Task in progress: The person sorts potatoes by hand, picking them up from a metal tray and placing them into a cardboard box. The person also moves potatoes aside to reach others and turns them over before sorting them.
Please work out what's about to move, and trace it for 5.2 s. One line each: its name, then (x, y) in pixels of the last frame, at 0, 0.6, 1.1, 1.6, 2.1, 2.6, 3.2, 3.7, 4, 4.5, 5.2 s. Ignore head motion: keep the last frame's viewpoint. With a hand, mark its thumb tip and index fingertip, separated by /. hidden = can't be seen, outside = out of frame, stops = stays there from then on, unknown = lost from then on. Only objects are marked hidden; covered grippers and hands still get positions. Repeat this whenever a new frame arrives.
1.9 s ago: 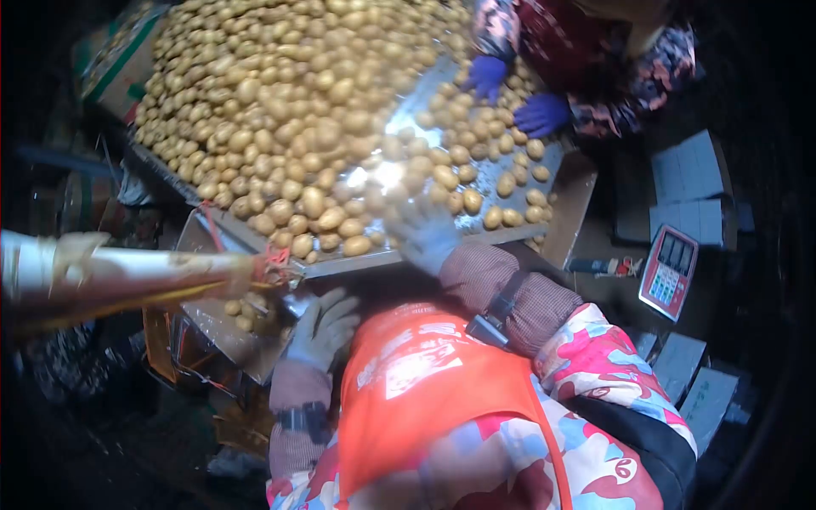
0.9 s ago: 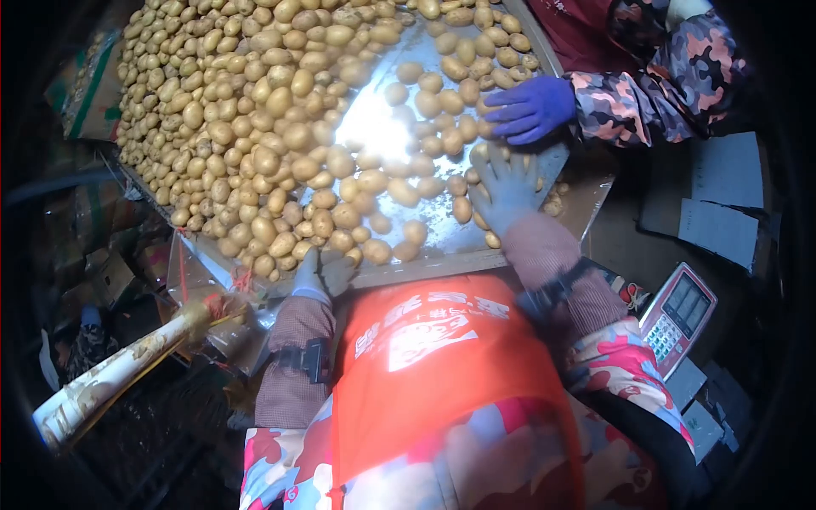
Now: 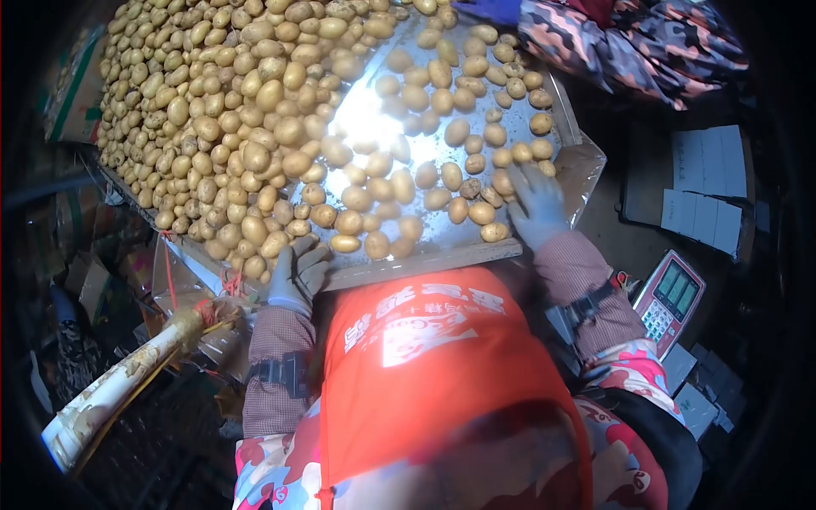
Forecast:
handful of small potatoes: hidden hidden hidden hidden hidden (350, 290) (303, 352) hidden hidden hidden hidden
left hand: (285, 245)/(311, 240) (287, 246)/(313, 243) (286, 245)/(313, 244) (284, 245)/(313, 244) (286, 245)/(313, 241) (337, 265)/(355, 258) (285, 337)/(293, 340) (303, 396)/(306, 390) (283, 330)/(298, 316) (308, 295)/(327, 285) (300, 396)/(302, 394)
right hand: (510, 200)/(509, 177) (505, 179)/(501, 164) (407, 203)/(403, 171) (503, 112)/(486, 95) (497, 132)/(493, 120) (337, 235)/(322, 217) (288, 236)/(280, 220) (281, 229)/(282, 220) (301, 251)/(299, 238) (304, 283)/(292, 261) (316, 206)/(307, 195)

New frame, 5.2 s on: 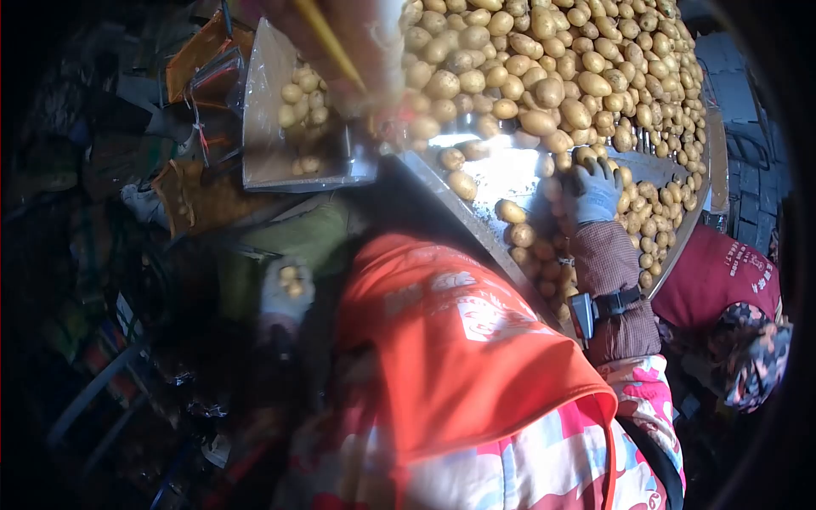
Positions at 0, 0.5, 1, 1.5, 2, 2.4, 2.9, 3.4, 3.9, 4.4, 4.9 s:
yellow potato: (451, 158) (448, 166) (291, 203) hidden hidden hidden hidden hidden hidden hidden hidden
small yellow potato: hidden hidden hidden (462, 196) (435, 231) (422, 228) (379, 241) hidden hidden hidden hidden
oval yellow potato: hidden hidden hidden hidden hidden hidden hidden (583, 169) (442, 203) (321, 198) (311, 190)
oval yellow potato: hidden hidden hidden hidden hidden hidden hidden hidden (597, 106) (583, 119) (322, 149)
left hand: (282, 261)/(288, 262) (371, 211)/(396, 206) (284, 170)/(294, 161) (401, 174)/(423, 180) (439, 202)/(442, 220) (439, 194)/(450, 201) (392, 217)/(395, 232) (424, 196)/(438, 199) (448, 164)/(462, 169) (340, 170)/(358, 167) (321, 151)/(348, 145)
right hand: (557, 178)/(559, 164) (444, 175)/(449, 154) (502, 160)/(500, 141) (489, 186)/(486, 156) (491, 126)/(488, 118) (507, 147)/(506, 126) (594, 166)/(601, 146) (571, 176)/(582, 157) (496, 137)/(491, 122) (574, 133)/(580, 107) (539, 163)/(545, 132)

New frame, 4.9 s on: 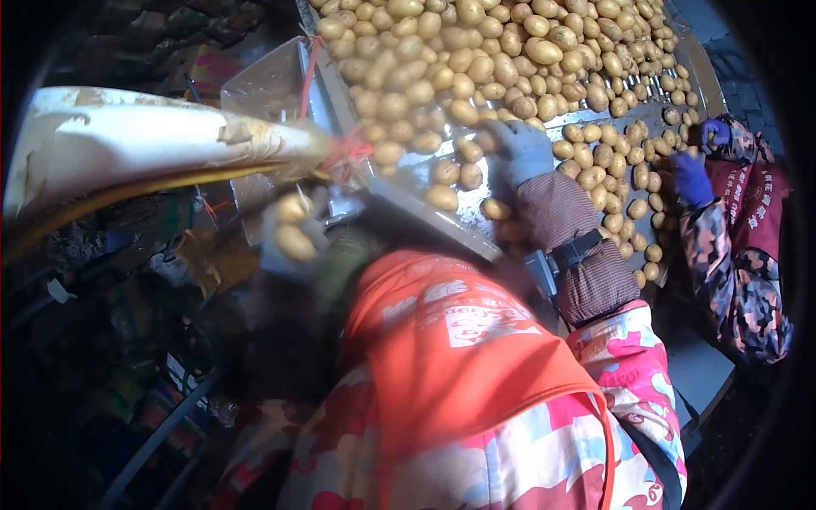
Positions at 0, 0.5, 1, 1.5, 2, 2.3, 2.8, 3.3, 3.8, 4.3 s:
oval yellow potato: (294, 244) (327, 284) hidden hidden hidden hidden hidden hidden hidden hidden
oval yellow potato: (293, 208) (336, 251) (279, 248) (162, 230) hidden hidden hidden hidden hidden hidden
oval yellow potato: hidden hidden (422, 202) (252, 273) hidden hidden hidden hidden hidden hidden
round yellow potato: hidden hidden hidden hidden hidden hidden hidden hidden (632, 192) (374, 232)
left hand: (291, 210)/(316, 196) (306, 233)/(340, 227) (247, 231)/(267, 216) (234, 243)/(247, 231) (236, 207)/(259, 201) (420, 203)/(437, 221) (478, 182)/(485, 202) (469, 175)/(480, 198) (475, 182)/(492, 202) (360, 203)/(389, 211)
right hand: (496, 155)/(492, 122) (463, 181)/(456, 158) (426, 218)/(417, 183) (272, 284)/(239, 260) (469, 255)/(468, 230) (560, 271)/(571, 254) (648, 216)/(663, 208) (629, 215)/(637, 201) (626, 187)/(628, 183) (617, 179)/(618, 174)

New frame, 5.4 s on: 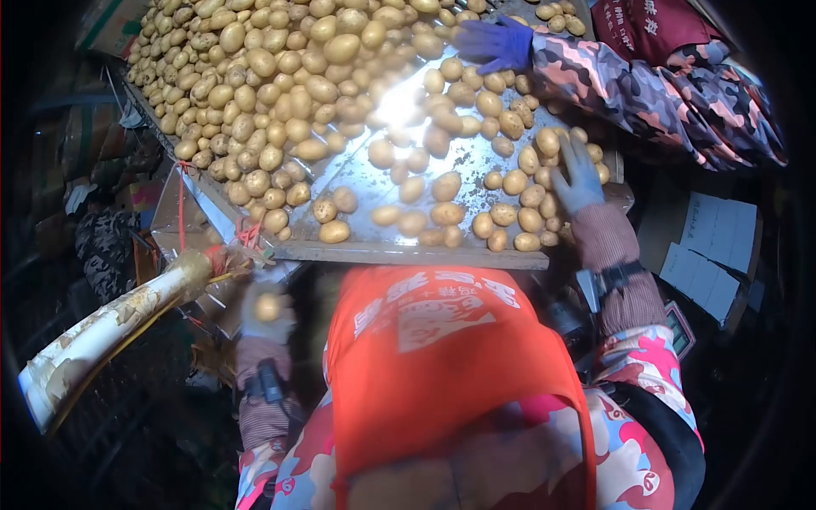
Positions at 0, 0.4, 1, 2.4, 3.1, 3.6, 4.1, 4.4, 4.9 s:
blemished brownish potato: hidden hidden hidden (416, 220) (264, 326) (269, 300) (255, 350) (245, 364) (198, 376)
blemished oval potato: hidden hidden hidden (484, 177) (332, 294) (257, 351) (240, 332) (228, 348) (178, 363)
left hand: (247, 285)/(262, 276) (260, 269)/(288, 265) (317, 221)/(343, 222) (398, 204)/(431, 197) (243, 309)/(247, 299) (270, 311)/(258, 297) (223, 326)/(243, 310) (219, 350)/(229, 335) (172, 363)/(176, 346)
right hand: (555, 171)/(559, 138) (431, 225)/(419, 208) (487, 209)/(474, 185) (541, 164)/(548, 149) (335, 288)/(320, 272) (229, 328)/(234, 327) (253, 271)/(253, 254) (352, 238)/(342, 218) (350, 236)/(342, 216)

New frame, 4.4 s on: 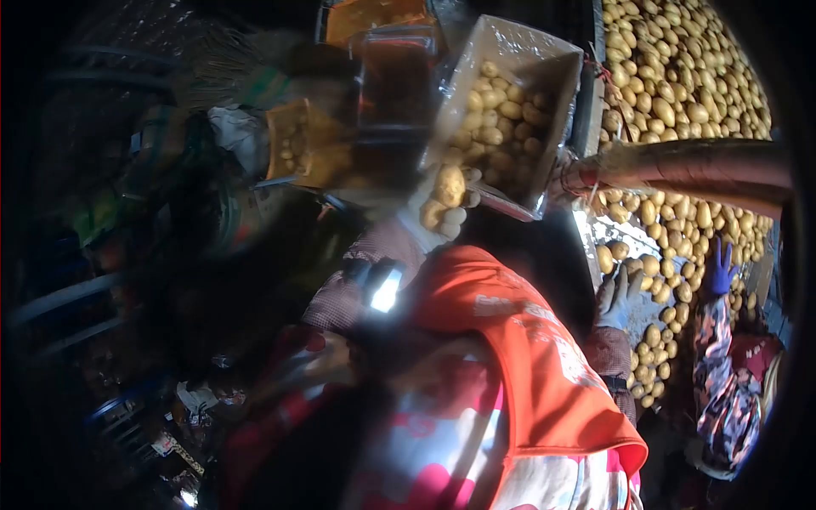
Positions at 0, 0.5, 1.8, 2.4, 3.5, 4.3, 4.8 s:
blemished brownish potato: (433, 214) (396, 150) hidden hidden hidden hidden hidden
blemished oval potato: (450, 185) (409, 111) hidden hidden hidden hidden hidden
left hand: (436, 170)/(465, 178) (403, 99)/(427, 99) (372, 93)/(387, 92) (641, 289)/(626, 301) (638, 281)/(624, 298) (633, 319)/(637, 314) (630, 311)/(632, 310)
right hand: (612, 281)/(622, 266) (612, 278)/(621, 264) (610, 283)/(622, 273) (634, 370)/(643, 369) (701, 325)/(703, 321) (699, 296)/(712, 282) (669, 314)/(666, 299)

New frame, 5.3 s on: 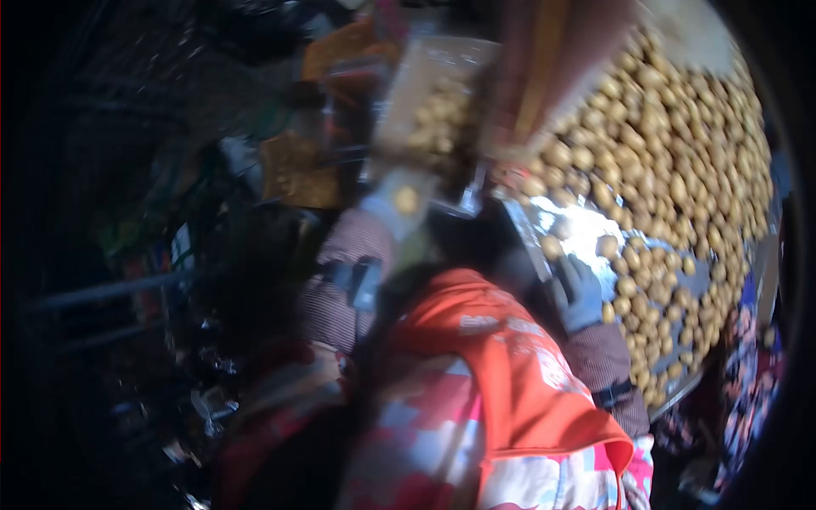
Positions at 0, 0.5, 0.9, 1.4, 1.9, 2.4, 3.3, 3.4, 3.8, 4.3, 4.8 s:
left hand: (401, 185)/(399, 182) (369, 149)/(385, 159) (558, 256)/(553, 276) (613, 310)/(613, 303) (639, 335)/(654, 317) (637, 321)/(635, 315) (315, 123)/(335, 120) (369, 127)/(390, 132) (588, 276)/(580, 290) (592, 278)/(578, 293) (586, 263)/(575, 279)
right hand: (559, 281)/(566, 258) (556, 303)/(564, 283) (663, 338)/(685, 344) (650, 390)/(658, 379) (567, 435)/(571, 428) (639, 375)/(655, 364) (656, 340)/(660, 335) (653, 349)/(658, 344) (577, 432)/(577, 431) (582, 399)/(592, 393) (624, 408)/(627, 406)

